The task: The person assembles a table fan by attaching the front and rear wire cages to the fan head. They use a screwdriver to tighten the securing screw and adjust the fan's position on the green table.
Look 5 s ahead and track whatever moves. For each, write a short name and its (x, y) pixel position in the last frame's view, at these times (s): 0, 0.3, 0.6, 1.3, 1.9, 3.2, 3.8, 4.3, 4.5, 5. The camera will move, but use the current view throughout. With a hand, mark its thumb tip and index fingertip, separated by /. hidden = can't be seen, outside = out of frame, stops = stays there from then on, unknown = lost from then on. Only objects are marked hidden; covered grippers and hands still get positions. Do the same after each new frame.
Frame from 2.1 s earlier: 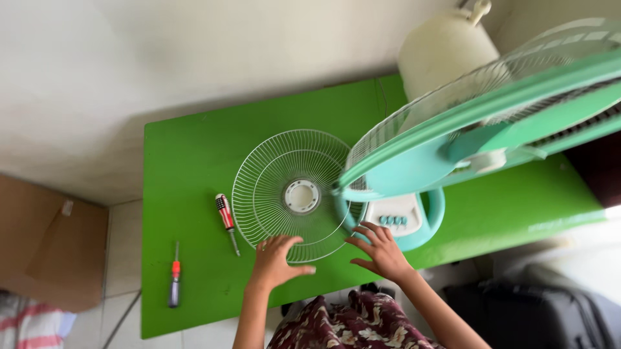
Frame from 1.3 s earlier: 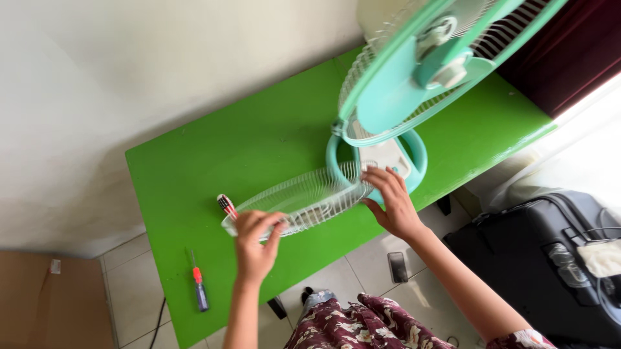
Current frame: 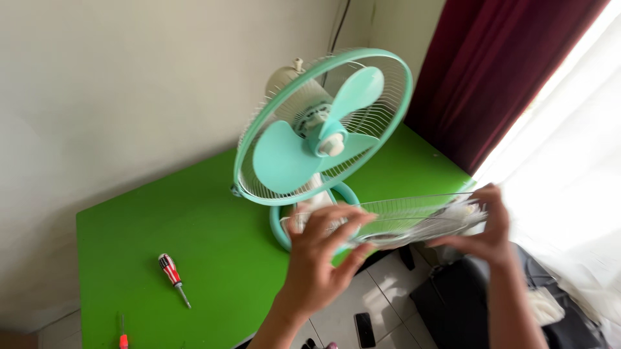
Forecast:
white wire front fan cage: (408, 219) (390, 184) (371, 178) (371, 176) (364, 176) (354, 175) (344, 169) (334, 171) stops
teal and white table fan: (320, 147) (320, 147) (318, 157) (325, 155) (330, 153) (324, 160) (326, 166) (321, 168) (321, 169) (320, 159)
left hand: (356, 244)/(347, 224) (256, 221)/(234, 199) (287, 217)/(275, 202) (296, 213)/(291, 203) (302, 207)/(296, 200) (309, 221)/(300, 210) (309, 227)/(303, 218) (301, 232)/(302, 223) (300, 232)/(303, 224) (280, 228)/(270, 217)
right hand: (440, 246)/(464, 201) (462, 187)/(483, 153) (441, 167)/(463, 118) (439, 149)/(448, 106) (429, 146)/(438, 103) (413, 144)/(417, 95) (409, 118)/(421, 69) (411, 90)/(397, 81) stops

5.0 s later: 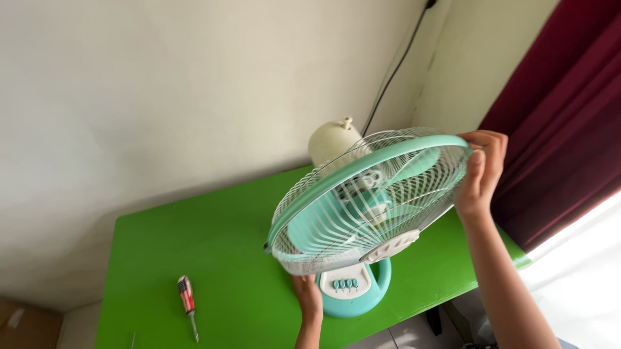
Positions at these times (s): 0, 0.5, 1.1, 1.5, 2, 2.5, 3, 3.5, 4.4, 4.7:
white wire front fan cage: (376, 215) (385, 211) (389, 214) (393, 212) (395, 209) (400, 196) (393, 191) (375, 188) (388, 192) (389, 190)
teal and white table fan: (361, 201) (366, 202) (370, 207) (370, 204) (371, 203) (375, 193) (370, 190) (355, 184) (366, 190) (366, 187)
left hand: (309, 264)/(300, 251) (278, 251)/(275, 236) (277, 262)/(277, 246) (306, 268)/(264, 247) (321, 245)/(262, 215) (313, 252)/(244, 227) (294, 268)/(250, 244) (275, 258)/(296, 232) (285, 260)/(304, 235) (284, 261)/(302, 235)
right hand: (479, 153)/(462, 140) (485, 149)/(464, 142) (488, 156)/(463, 141) (478, 182)/(480, 134) (450, 184)/(461, 146) (456, 200)/(458, 166) (433, 206)/(432, 183) (439, 195)/(407, 185) (419, 224)/(382, 214) (426, 216)/(389, 209)

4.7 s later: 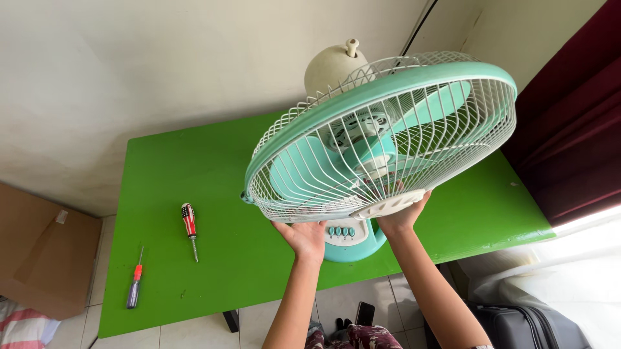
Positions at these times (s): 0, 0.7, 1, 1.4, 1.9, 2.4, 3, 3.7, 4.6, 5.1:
white wire front fan cage: (384, 158) (372, 163) (195, 197) stops
teal and white table fan: (364, 150) (352, 154) (362, 150) (362, 150) (362, 150) (362, 150) (362, 150) (349, 151) (335, 141) (329, 138)
screwdriver with purple and orange handle: (137, 277) (137, 277) (137, 277) (137, 277) (137, 277) (123, 239) (139, 223) (249, 193) (277, 189) (245, 180)
left hand: (269, 217)/(295, 192) (264, 222)/(280, 198) (270, 224)/(284, 207) (288, 232)/(293, 229) (233, 242)/(225, 243) (189, 258)/(181, 257) (223, 236)/(235, 224) (291, 211)/(284, 203) (293, 207)/(285, 204) (292, 205)/(283, 203)
right hand: (434, 190)/(397, 175) (465, 198)/(443, 175) (410, 214)/(401, 203) (330, 234)/(328, 235) (253, 256)/(260, 253) (231, 265)/(238, 263) (249, 255)/(245, 233) (302, 210)/(264, 179) (294, 194)/(278, 171) (284, 180)/(263, 160)

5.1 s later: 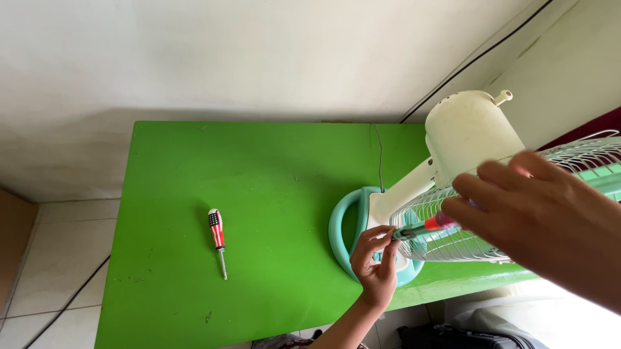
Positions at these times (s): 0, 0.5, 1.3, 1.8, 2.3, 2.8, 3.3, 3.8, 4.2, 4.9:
teal and white table fan: (451, 179) (443, 168) (443, 166) (448, 173) (471, 180) (487, 197) (494, 206) (491, 211) (486, 215) (468, 213)
screwdriver with purple and orange handle: (441, 221) (442, 228) (447, 237) (438, 229) (435, 225) (480, 253) (501, 278) (506, 304) (497, 296) (452, 245)
left hand: (399, 240)/(393, 237) (397, 238)/(391, 236) (397, 238)/(395, 233) (400, 239)/(395, 236) (401, 236)/(393, 231) (404, 246)/(395, 240) (413, 254)/(402, 246) (411, 254)/(401, 245) (412, 255)/(401, 248) (407, 247)/(401, 245)
right hand: (481, 228)/(450, 200) (483, 224)/(453, 201) (478, 227)/(461, 210) (481, 231)/(447, 210) (479, 249)/(454, 225) (519, 272)/(514, 252) (507, 294)/(517, 265) (514, 320)/(523, 288) (529, 332)/(537, 298) (486, 273)/(499, 249)

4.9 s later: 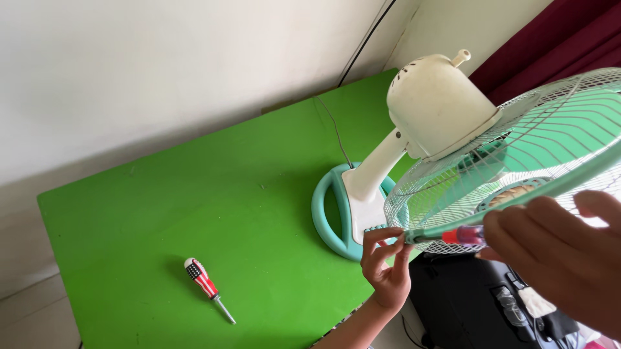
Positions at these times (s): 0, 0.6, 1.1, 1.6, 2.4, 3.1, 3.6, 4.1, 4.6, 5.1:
white wire front fan cage: (519, 199) (519, 199) (519, 199) (519, 199) (519, 199) (519, 199) (519, 199) (519, 199) (428, 174) (385, 175)
teal and white table fan: (437, 160) (444, 163) (437, 129) (440, 115) (442, 112) (431, 160) (440, 167) (422, 157) (379, 164) (357, 161)
screwdriver with purple and orange handle: (463, 236) (457, 227) (458, 235) (467, 228) (481, 216) (515, 189) (608, 170) (620, 136) (461, 168) (469, 185)
left hand: (410, 238)/(405, 241) (406, 241)/(401, 243) (403, 240)/(400, 239) (405, 221)/(399, 215) (419, 223)/(406, 217) (397, 233)/(384, 218) (434, 244)/(382, 214) (432, 236)/(393, 211) (363, 233)/(347, 222) (313, 233)/(285, 202)
right hand: (500, 246)/(506, 219) (512, 241)/(480, 201) (493, 223)/(489, 198) (489, 220)/(522, 186) (494, 192)/(471, 189) (532, 195)/(554, 155) (607, 175)/outside (615, 121)/(607, 125) (463, 169)/(453, 169) (451, 201)/(450, 180)

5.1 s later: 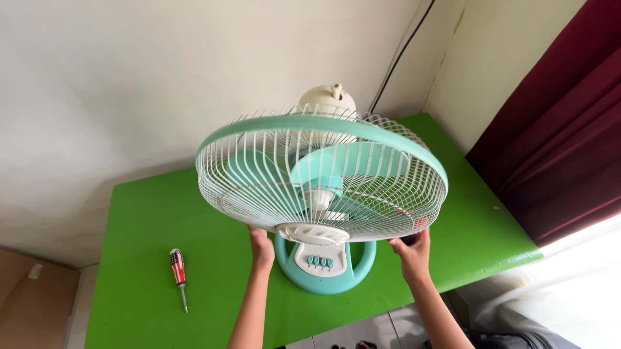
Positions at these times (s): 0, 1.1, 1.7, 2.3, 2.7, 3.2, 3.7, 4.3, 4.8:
white wire front fan cage: (318, 197) (337, 208) (342, 190) stops
teal and white table fan: (322, 184) (335, 191) (337, 181) (352, 181) (365, 188) (385, 172) (386, 181) stops
screwdriver with purple and orange handle: (419, 225) (461, 235) (426, 232) (409, 245) (345, 279) (357, 261) (290, 278) (187, 322) (177, 317)
left hand: (250, 234)/(249, 207) (226, 201)/(215, 153) (229, 226)/(220, 206) (300, 234)/(302, 215) (313, 276)/(307, 244) (325, 263)/(320, 229) (291, 291)/(288, 276) (209, 327)/(195, 317) (227, 313)/(214, 295)
right hand: (389, 236)/(405, 216) (427, 232)/(451, 198) (399, 235)/(412, 225) (392, 241)/(397, 235) (351, 286)/(360, 256) (360, 266)/(369, 238) (298, 289)/(296, 277) (214, 340)/(209, 313) (275, 300)/(280, 280)

